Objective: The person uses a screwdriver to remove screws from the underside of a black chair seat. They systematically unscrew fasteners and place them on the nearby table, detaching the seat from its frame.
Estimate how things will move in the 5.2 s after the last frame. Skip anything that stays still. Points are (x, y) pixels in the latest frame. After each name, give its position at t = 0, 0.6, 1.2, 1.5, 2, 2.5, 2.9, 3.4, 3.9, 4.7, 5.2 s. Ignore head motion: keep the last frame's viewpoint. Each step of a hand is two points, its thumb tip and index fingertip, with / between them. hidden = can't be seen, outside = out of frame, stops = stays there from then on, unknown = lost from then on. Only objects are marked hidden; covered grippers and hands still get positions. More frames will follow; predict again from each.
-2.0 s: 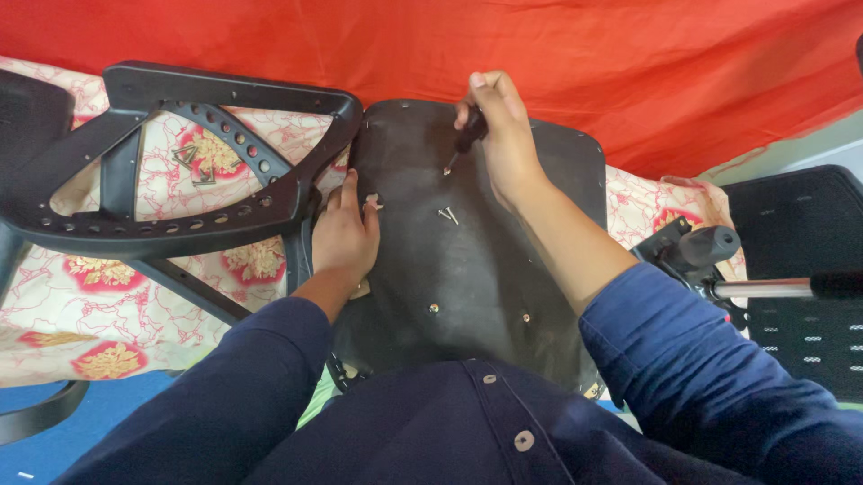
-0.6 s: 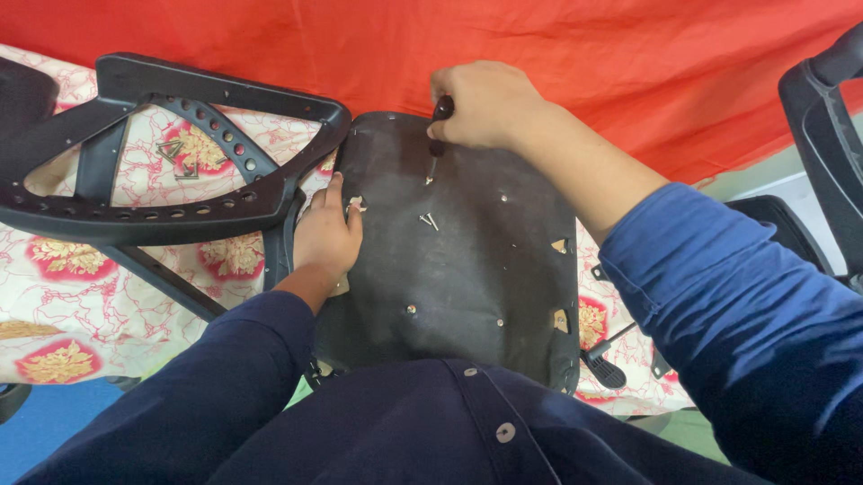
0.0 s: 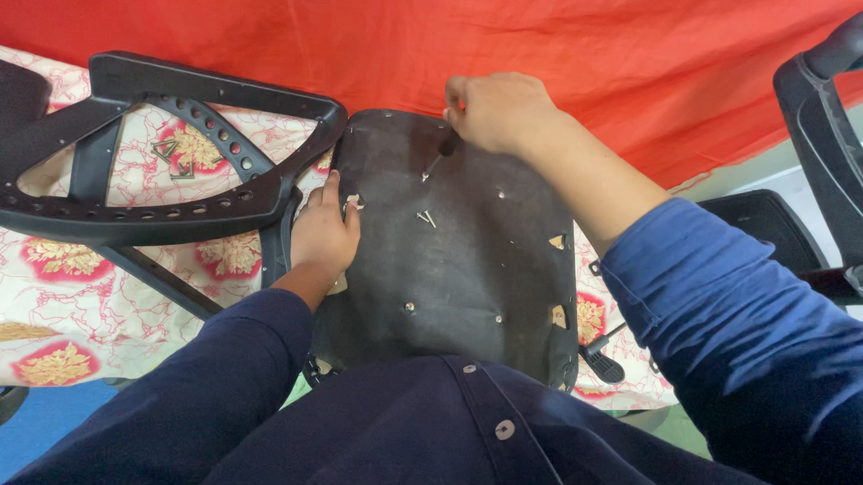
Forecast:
right hand: (447, 117)/(460, 106) (449, 116)/(475, 112) (441, 136)/(459, 109) (434, 119)/(456, 117) (439, 124)/(461, 120) (445, 129)/(465, 108) (445, 120)/(461, 114) (436, 110)/(443, 120) (484, 88)/(475, 104) (447, 98)/(461, 111) (451, 91)/(442, 105)

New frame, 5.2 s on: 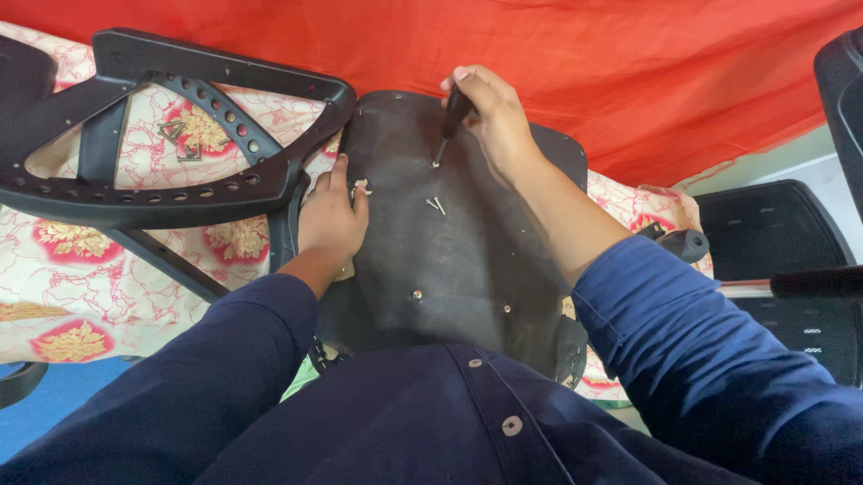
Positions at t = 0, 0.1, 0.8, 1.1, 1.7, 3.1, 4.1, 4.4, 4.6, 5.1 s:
black-handled screwdriver: (453, 117) (453, 123) (465, 122) (467, 117) (469, 121) (484, 116) (457, 121) (461, 117) (456, 115) (453, 115)
right hand: (462, 71)/(452, 86) (455, 78)/(459, 92) (468, 75)/(476, 89) (477, 64)/(464, 80) (476, 60)/(469, 85) (512, 67)/(492, 74) (451, 75)/(456, 95) (472, 60)/(453, 78) (463, 68)/(443, 82) (458, 69)/(443, 76)

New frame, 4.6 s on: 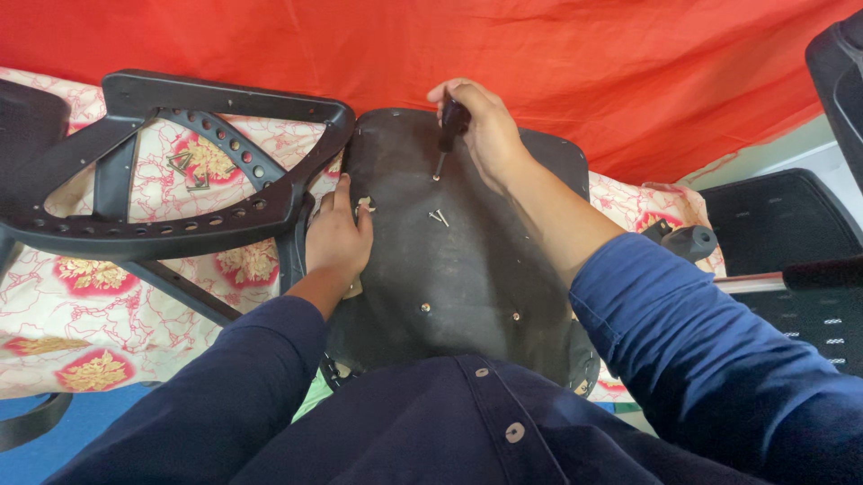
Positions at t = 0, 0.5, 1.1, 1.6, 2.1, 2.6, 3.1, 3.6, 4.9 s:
right hand: (454, 82)/(436, 97) (449, 84)/(435, 92) (456, 80)/(446, 92) (441, 83)/(456, 100) (451, 87)/(459, 103) (445, 86)/(459, 102) (438, 82)/(446, 99) (458, 66)/(447, 82) (469, 62)/(462, 74)

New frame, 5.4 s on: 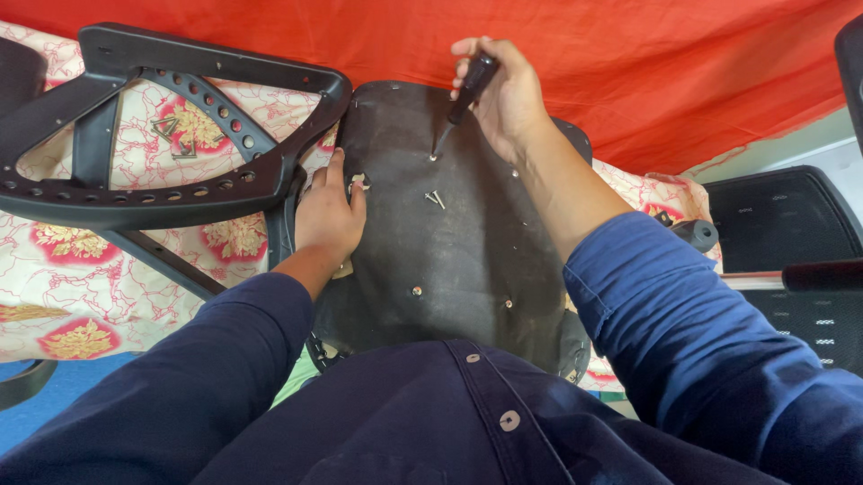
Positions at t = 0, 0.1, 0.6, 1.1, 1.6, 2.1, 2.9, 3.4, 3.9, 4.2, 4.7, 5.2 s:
black-handled screwdriver: (467, 94) (463, 95) (460, 94) (458, 101) (454, 103) (454, 102) (453, 103) (455, 103) (450, 99) (457, 100) (453, 114) (449, 118)
right hand: (488, 38)/(464, 55) (479, 37)/(469, 59) (479, 34)/(451, 55) (459, 33)/(466, 57) (454, 50)/(462, 60) (460, 50)/(458, 59) (449, 47)/(456, 60) (457, 48)/(467, 62) (456, 46)/(453, 54) (461, 39)/(471, 56) (443, 89)/(463, 82) (440, 91)/(459, 90)

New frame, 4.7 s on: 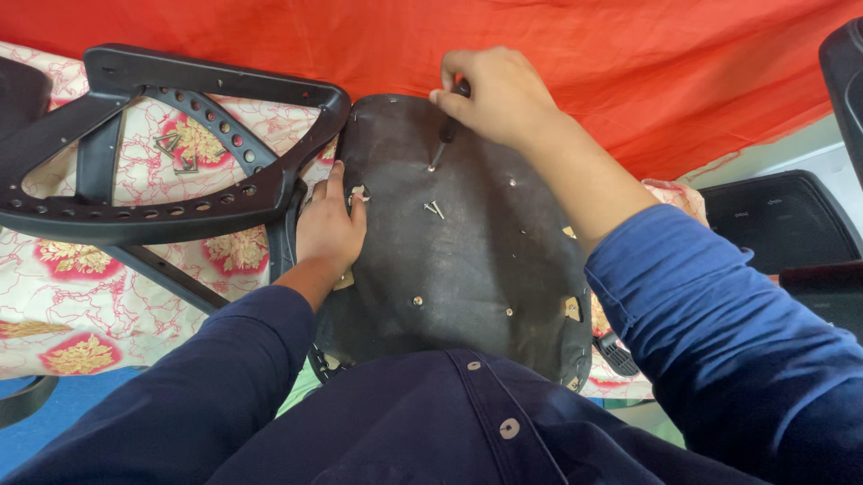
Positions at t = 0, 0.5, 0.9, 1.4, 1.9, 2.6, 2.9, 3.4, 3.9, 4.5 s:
right hand: (441, 100)/(461, 93) (438, 102)/(457, 101) (443, 105)/(463, 90) (439, 98)/(462, 91) (442, 107)/(461, 85) (439, 109)/(459, 91) (444, 119)/(461, 94) (432, 105)/(451, 97) (432, 70)/(421, 79) (455, 137)/(446, 103)

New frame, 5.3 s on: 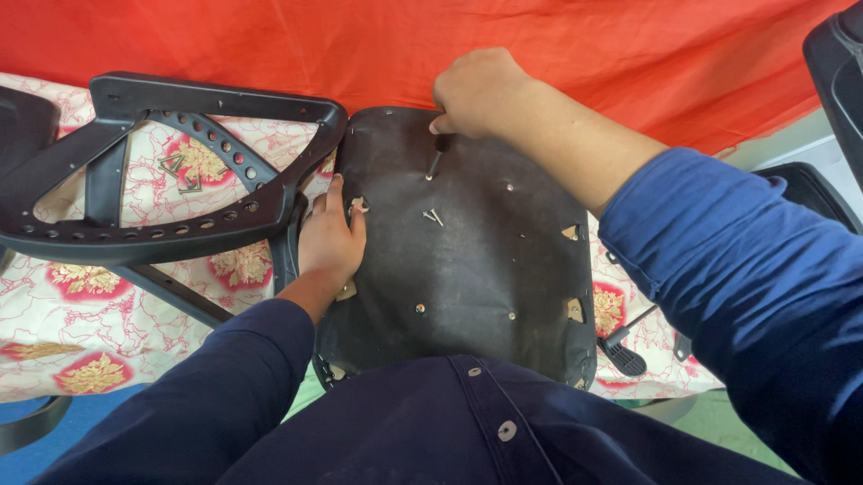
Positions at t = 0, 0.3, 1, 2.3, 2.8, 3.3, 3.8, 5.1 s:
black-handled screwdriver: (444, 139) (454, 139) (554, 242) (671, 374) (694, 363) (647, 364) (702, 389) (694, 419)
long silver screw: (437, 217) (437, 217) (438, 236) (497, 325) (390, 337) (486, 398) (584, 406) (582, 405)
left hand: (356, 210)/(334, 176) (365, 211)/(352, 177) (422, 239)/(437, 230) (488, 327)/(490, 314) (380, 329)/(376, 320) (472, 395)/(471, 386) (560, 404)/(563, 395) (565, 397)/(566, 393)
right hand: (435, 134)/(460, 116) (445, 114)/(479, 110) (560, 231)/(600, 248) (682, 367)/(702, 375) (694, 363)/(708, 354) (655, 360)/(667, 353) (701, 388)/(709, 373) (686, 411)/(700, 405)

